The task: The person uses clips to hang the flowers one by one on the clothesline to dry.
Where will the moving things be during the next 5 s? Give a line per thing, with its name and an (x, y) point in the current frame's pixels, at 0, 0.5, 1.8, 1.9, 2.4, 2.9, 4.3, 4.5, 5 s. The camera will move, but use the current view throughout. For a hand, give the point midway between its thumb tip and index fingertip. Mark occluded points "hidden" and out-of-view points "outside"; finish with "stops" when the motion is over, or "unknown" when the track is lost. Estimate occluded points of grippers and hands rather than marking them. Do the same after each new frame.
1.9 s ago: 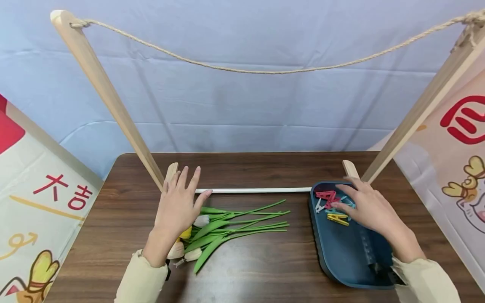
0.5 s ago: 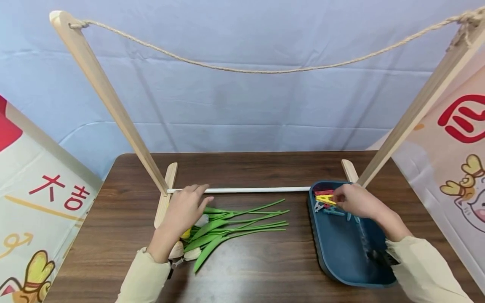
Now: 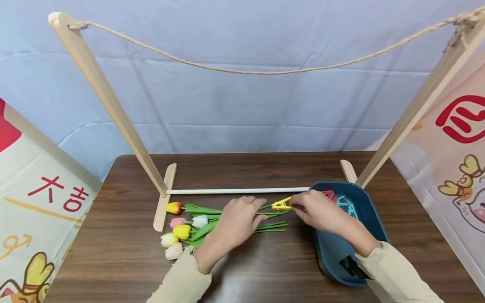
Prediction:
yellow clip: (282, 205) (276, 201) (300, 203) (303, 202) (316, 191) (310, 188) (222, 85) (215, 71) (214, 61)
bluish-white tulip: (212, 222) (212, 222) (232, 222) (232, 221) (227, 201) (218, 160) (198, 138) (198, 138) (195, 133)
left hand: (272, 208) (270, 206) (240, 222) (239, 222) (226, 203) (220, 163) (203, 147) (203, 147) (201, 143)
right hand: (297, 210) (289, 204) (315, 199) (317, 198) (328, 191) (322, 188) (235, 82) (228, 67) (225, 55)

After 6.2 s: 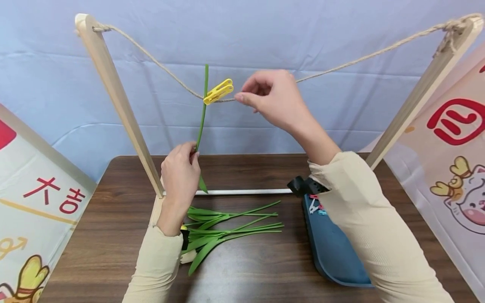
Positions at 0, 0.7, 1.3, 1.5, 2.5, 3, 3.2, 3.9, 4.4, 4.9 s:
red clip: hidden (325, 200) (325, 200) (325, 200) (326, 195) (286, 189) (271, 191) (273, 190) (293, 194) (301, 185)
bluish-white tulip: (200, 137) (213, 127) (211, 138) (210, 133) stops
left hand: (204, 148) (206, 155) (214, 168) (216, 173) (230, 190) (258, 197) (266, 198) (254, 209) (239, 227) (234, 220)
right hand: (243, 98) (295, 164) (335, 190) (337, 194) (335, 193) (302, 190) (287, 193) (286, 188) (306, 192) (315, 186)

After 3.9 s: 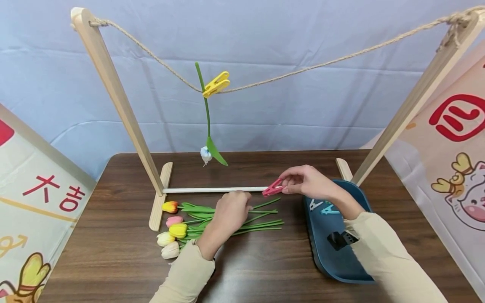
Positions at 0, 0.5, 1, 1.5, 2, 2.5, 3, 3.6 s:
red clip: (274, 188) (294, 191) (302, 183) (306, 177) (296, 169) (270, 130) (248, 84) (242, 89)
yellow tulip: (202, 230) (222, 229) (224, 221) (228, 188) (228, 154) (223, 146) (220, 142) (218, 143)
left hand: (255, 206) (239, 225) (235, 217) (233, 189) (233, 159) (229, 150) (226, 147) (224, 148)
right hand: (287, 186) (307, 189) (316, 183) (320, 178) (309, 168) (285, 131) (266, 85) (256, 83)

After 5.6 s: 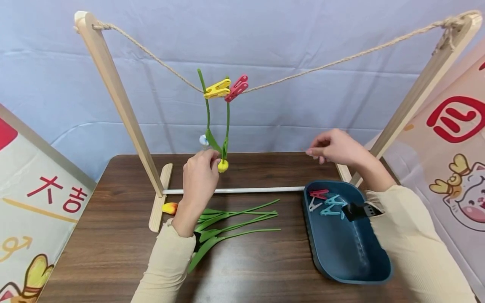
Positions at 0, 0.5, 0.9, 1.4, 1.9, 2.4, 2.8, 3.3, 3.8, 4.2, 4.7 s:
light grey clip: (314, 204) (314, 204) (314, 204) (315, 205) (315, 184) (271, 192) (263, 188) (271, 195) (292, 196) (298, 194) (304, 181)
yellow tulip: (227, 132) (228, 143) (226, 136) stops
pale peach tulip: (224, 229) (224, 229) (224, 229) (224, 229) (224, 229) (224, 229) (224, 229) (224, 229) (221, 230) (222, 228) (232, 194)
left hand: (225, 158) (231, 170) (237, 181) (238, 188) (246, 192) (272, 198) (262, 196) (256, 212) (229, 225) (231, 222) (237, 194)
right hand: (312, 153) (330, 183) (328, 198) (329, 207) (330, 187) (287, 195) (279, 186) (286, 194) (305, 196) (312, 194) (318, 181)

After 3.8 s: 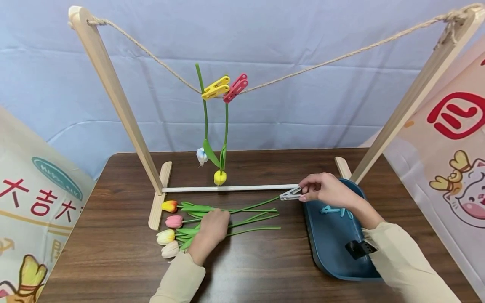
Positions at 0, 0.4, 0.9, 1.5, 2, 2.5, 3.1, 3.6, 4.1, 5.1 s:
light grey clip: (291, 194) (297, 192) (303, 178) (290, 144) (274, 97) (268, 76) (257, 89) (256, 90) (256, 84) (256, 84)
pale peach tulip: (220, 228) (221, 225) (231, 192) (233, 152) (232, 145) (230, 143) (233, 139) (232, 139) (239, 127) (239, 127)
left hand: (229, 223) (230, 220) (236, 191) (238, 156) (236, 149) (234, 148) (237, 143) (237, 142) (237, 146) (233, 168)
right hand: (305, 194) (311, 191) (318, 179) (306, 144) (291, 99) (286, 70) (272, 84) (274, 86) (296, 113) (335, 183)

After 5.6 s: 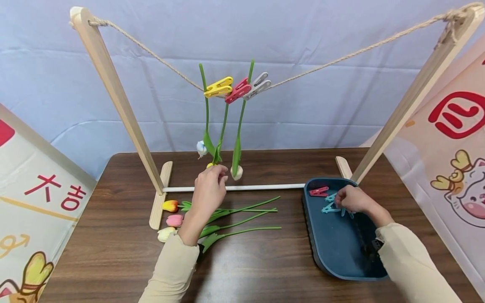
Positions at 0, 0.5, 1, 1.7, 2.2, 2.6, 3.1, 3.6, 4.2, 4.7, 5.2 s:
light blue clip: (330, 208) (329, 209) (325, 192) (278, 198) (272, 192) (271, 191) (294, 186) (300, 186) (309, 187) (312, 185) (308, 162)
cream-white tulip: (224, 236) (224, 236) (224, 236) (224, 236) (224, 236) (224, 236) (224, 236) (226, 234) (230, 207) (244, 169) (248, 148)
left hand: (233, 174) (232, 178) (240, 186) (276, 201) (269, 195) (264, 196) (238, 225) (237, 228) (236, 206) (244, 169) (251, 150)
right hand: (344, 205) (344, 212) (340, 196) (294, 202) (285, 194) (286, 193) (307, 187) (313, 187) (323, 187) (325, 183) (318, 162)

